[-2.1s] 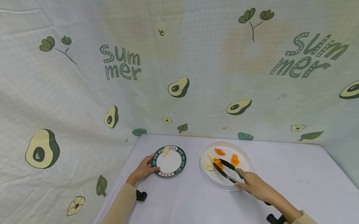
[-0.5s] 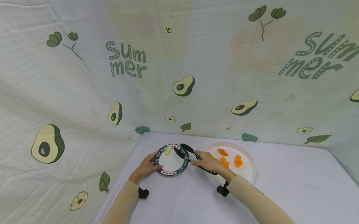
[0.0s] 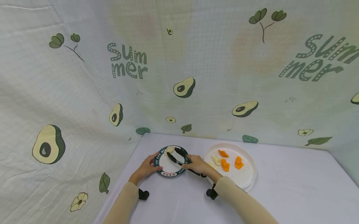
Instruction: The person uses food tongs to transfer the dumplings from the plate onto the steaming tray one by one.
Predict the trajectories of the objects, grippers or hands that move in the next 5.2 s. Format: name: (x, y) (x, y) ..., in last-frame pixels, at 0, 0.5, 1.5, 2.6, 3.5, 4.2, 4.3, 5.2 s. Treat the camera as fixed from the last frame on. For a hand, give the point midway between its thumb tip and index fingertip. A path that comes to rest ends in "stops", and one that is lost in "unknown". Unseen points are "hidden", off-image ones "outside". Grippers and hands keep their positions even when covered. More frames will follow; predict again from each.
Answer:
black and steel food tongs: (186, 162) (185, 164) (188, 166) (211, 174) (241, 184) (253, 189) (254, 189) (250, 185)
pale white dumpling: (171, 151) (171, 151) (174, 153) (192, 157) (220, 168) (231, 176) (232, 177) (227, 175)
right hand: (184, 163) (182, 164) (185, 165) (209, 173) (240, 185) (253, 191) (254, 190) (251, 187)

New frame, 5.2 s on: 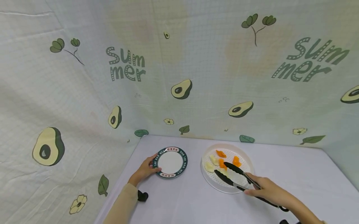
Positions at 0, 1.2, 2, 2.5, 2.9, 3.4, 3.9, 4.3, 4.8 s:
black and steel food tongs: (247, 183) (223, 177) (199, 171) (186, 174) (181, 174) stops
right hand: (248, 185) (224, 176) (199, 171) (187, 173) (181, 173) (180, 173) (182, 174) (182, 176) (183, 177)

